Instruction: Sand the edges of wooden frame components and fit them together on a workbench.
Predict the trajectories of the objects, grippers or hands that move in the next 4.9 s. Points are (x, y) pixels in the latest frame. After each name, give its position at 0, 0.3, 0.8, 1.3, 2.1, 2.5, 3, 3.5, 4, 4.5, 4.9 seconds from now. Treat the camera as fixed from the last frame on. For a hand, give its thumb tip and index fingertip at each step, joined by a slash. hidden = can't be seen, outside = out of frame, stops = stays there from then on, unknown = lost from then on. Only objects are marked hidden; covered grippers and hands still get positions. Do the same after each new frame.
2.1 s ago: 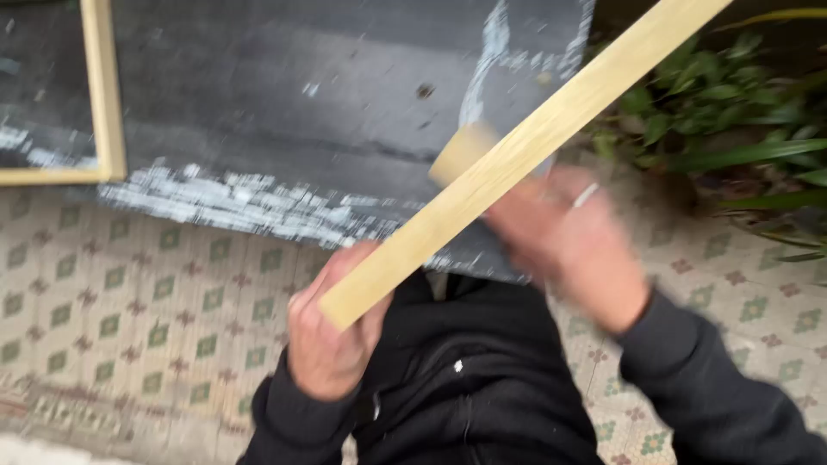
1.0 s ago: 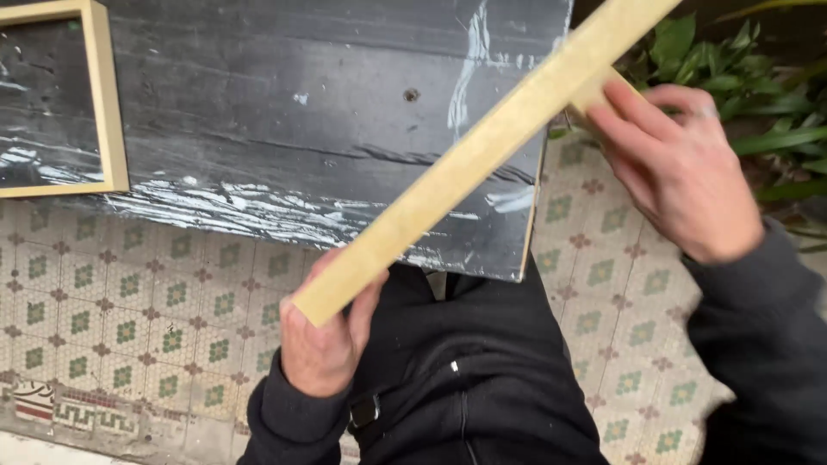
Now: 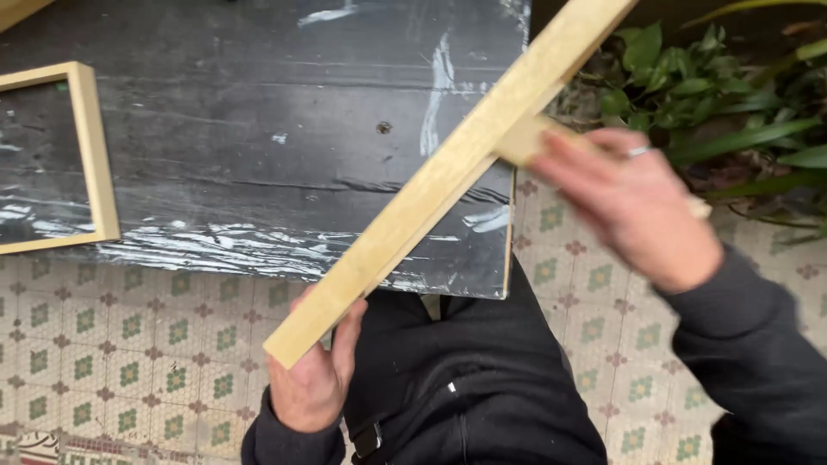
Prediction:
rectangular wooden frame: (446, 181) (440, 179) (440, 177) (438, 176) (437, 171) (400, 140) (370, 111) (371, 117) (372, 121) (375, 122) (365, 125)
sanding block: (581, 155) (593, 147) (576, 157) (563, 149) (573, 124) (555, 143) (539, 146) (575, 110) (509, 150) (528, 163) (465, 173)
left hand: (354, 302)/(333, 276) (351, 302)/(330, 277) (350, 300)/(338, 280) (354, 302)/(344, 282) (356, 306)/(343, 287) (322, 277)/(315, 270) (292, 250)/(291, 237) (291, 251)/(289, 241) (295, 253)/(291, 241) (300, 245)/(293, 236) (303, 232)/(294, 221)
right hand: (557, 195)/(531, 161) (576, 170)/(539, 147) (551, 193)/(526, 149) (553, 173)/(503, 143) (554, 146)/(524, 109) (565, 194)/(528, 148) (540, 197)/(511, 152) (571, 154)/(553, 108) (532, 181)/(497, 163) (527, 180)/(494, 156) (485, 219)/(438, 178)

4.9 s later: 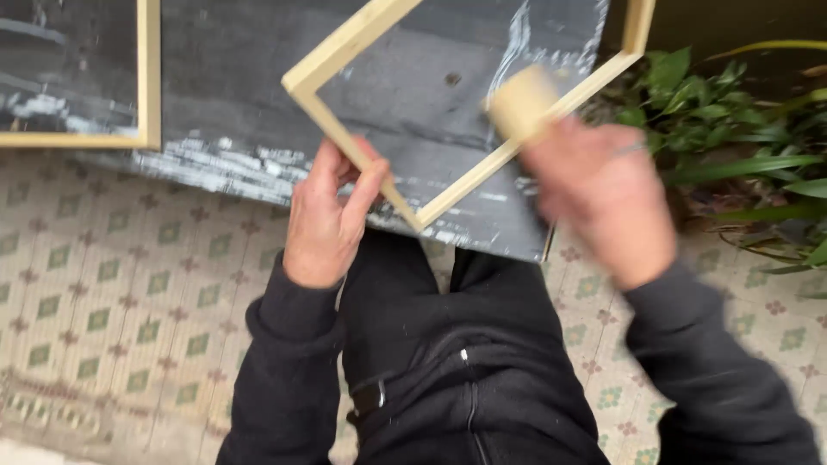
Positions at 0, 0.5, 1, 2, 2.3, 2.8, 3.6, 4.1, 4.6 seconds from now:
rectangular wooden frame: (465, 71) (450, 72) (463, 84) (458, 91) (459, 85) (466, 81) (530, 121) outside (646, 120)
sanding block: (549, 136) (497, 206) (478, 211) (464, 233) (462, 241) (480, 218) (646, 238) (659, 202) (584, 205)
left hand: (380, 167)/(370, 157) (374, 167)/(365, 158) (389, 166)/(373, 156) (398, 171)/(381, 150) (400, 163)/(381, 149) (400, 162)/(380, 153) (431, 225)/(421, 195) (266, 172)/(198, 92) (491, 251)/(441, 73)
right hand: (555, 186)/(525, 135) (504, 252)/(475, 204) (484, 258)/(459, 216) (461, 267)/(444, 226) (456, 278)/(441, 238) (480, 258)/(456, 217) (628, 273)/(642, 233) (644, 238)/(666, 183) (490, 250)/(480, 209)

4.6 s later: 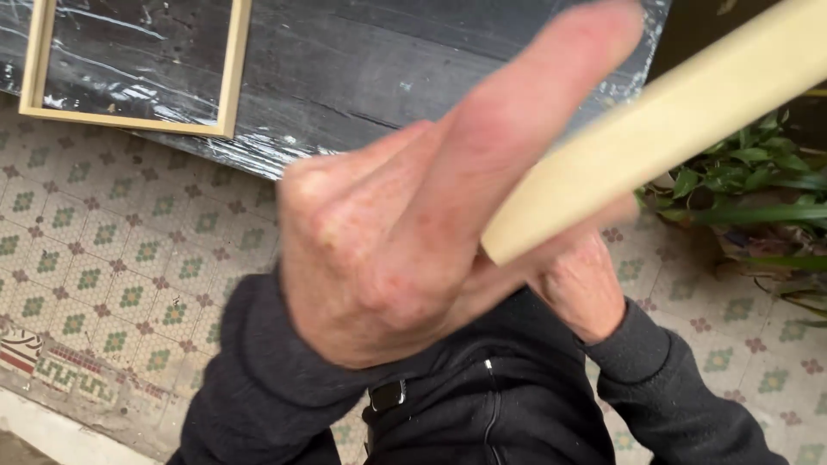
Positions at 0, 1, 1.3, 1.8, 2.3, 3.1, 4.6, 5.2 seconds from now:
rectangular wooden frame: (672, 123) (606, 129) (590, 133) (579, 119) (580, 116) (538, 134) (496, 118) (497, 115)
sanding block: (611, 221) (497, 216) (521, 248) (527, 234) (533, 219) (572, 210) (579, 172) (556, 191)
left hand: (534, 226)/(520, 76) (458, 233)/(443, 195) (456, 232)/(442, 191) (458, 231)/(441, 197) (454, 225)/(437, 195) (452, 227)/(442, 204) (440, 230)/(434, 214) (447, 224)/(439, 210)
right hand: (517, 258)/(511, 217) (501, 276)/(486, 238) (497, 281)/(484, 251) (505, 269)/(482, 212) (522, 255)/(501, 206) (577, 257)/(547, 196) (579, 210)/(562, 158) (552, 233)/(534, 187)

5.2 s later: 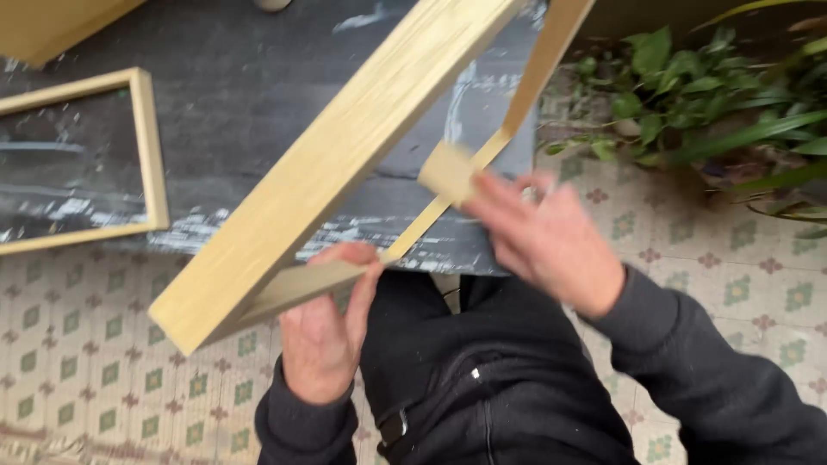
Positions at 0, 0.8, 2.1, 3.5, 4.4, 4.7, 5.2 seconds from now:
rectangular wooden frame: (394, 149) (309, 90) (299, 86) (357, 118) (347, 120) (338, 119) (315, 103)
sanding block: (488, 196) (487, 193) (509, 148) (455, 223) (438, 266) (440, 261) (552, 199)
left hand: (378, 266)/(363, 257) (342, 235)/(331, 223) (313, 201)/(310, 196) (323, 195)/(314, 186) (325, 194)/(318, 186) (325, 197)/(314, 190) (336, 211)/(323, 201)
right hand: (498, 237)/(465, 199) (502, 232)/(468, 198) (517, 188)/(483, 150) (464, 266)/(432, 223) (446, 308)/(414, 266) (449, 308)/(416, 269) (558, 242)/(533, 195)

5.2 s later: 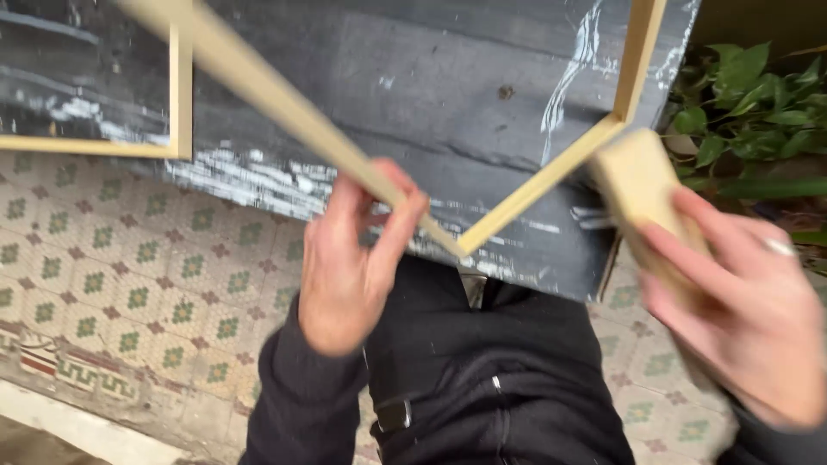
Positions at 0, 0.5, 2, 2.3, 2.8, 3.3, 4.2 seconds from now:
rectangular wooden frame: (426, 58) (417, 34) (593, 160) (587, 160) (588, 167) (589, 155) (589, 167)
sanding block: (659, 232) (704, 289) (506, 225) (494, 242) (503, 230) (518, 221) (497, 238)
left hand: (418, 200)/(403, 184) (437, 264)/(415, 229) (453, 280)/(437, 253) (453, 277)/(438, 251) (453, 286)/(440, 254) (448, 286)/(439, 252) (438, 286)/(439, 250)
right hand: (647, 280)/(641, 224) (692, 324)/(713, 274) (518, 272)/(498, 239) (525, 295)/(495, 259) (536, 291)/(515, 259) (537, 285)/(511, 246) (535, 292)/(512, 255)

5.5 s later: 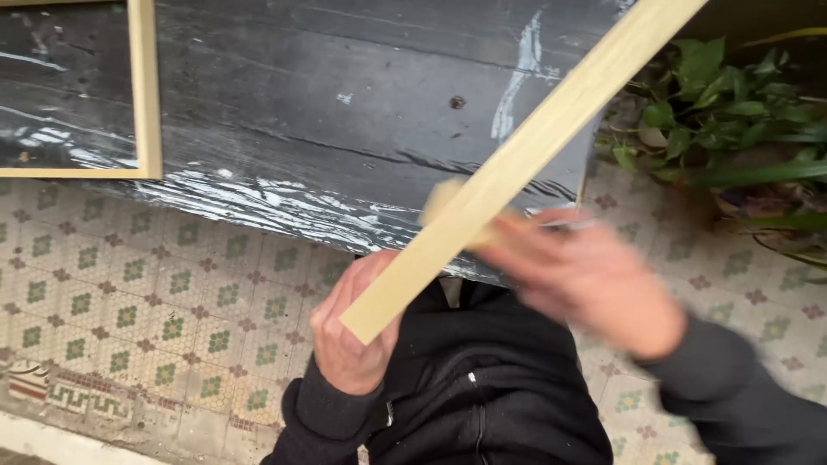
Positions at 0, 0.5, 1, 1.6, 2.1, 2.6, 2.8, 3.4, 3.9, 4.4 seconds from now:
rectangular wooden frame: (510, 168) (494, 173) (495, 167) (497, 163) (482, 167) (475, 161) (481, 148) (466, 135) (423, 90) (413, 79)
sanding block: (498, 232) (500, 178) (568, 167) (597, 131) (609, 146) (592, 132) (653, 90) (626, 97) (627, 83) (635, 74)
left hand: (402, 278)/(389, 251) (402, 279)/(391, 251) (403, 279)/(389, 252) (402, 279)/(387, 255) (400, 284)/(389, 256) (395, 283)/(378, 260) (400, 290)/(383, 270) (393, 280)/(381, 261) (356, 256)/(352, 241) (341, 253)/(339, 236)
right hand: (519, 284)/(476, 231) (540, 224)/(509, 175) (574, 234)/(529, 185) (598, 194)/(557, 152) (589, 192)/(570, 131) (625, 147)/(583, 97) (630, 138)/(612, 93) (622, 134)/(607, 84) (623, 143)/(604, 82) (615, 136)/(584, 98)

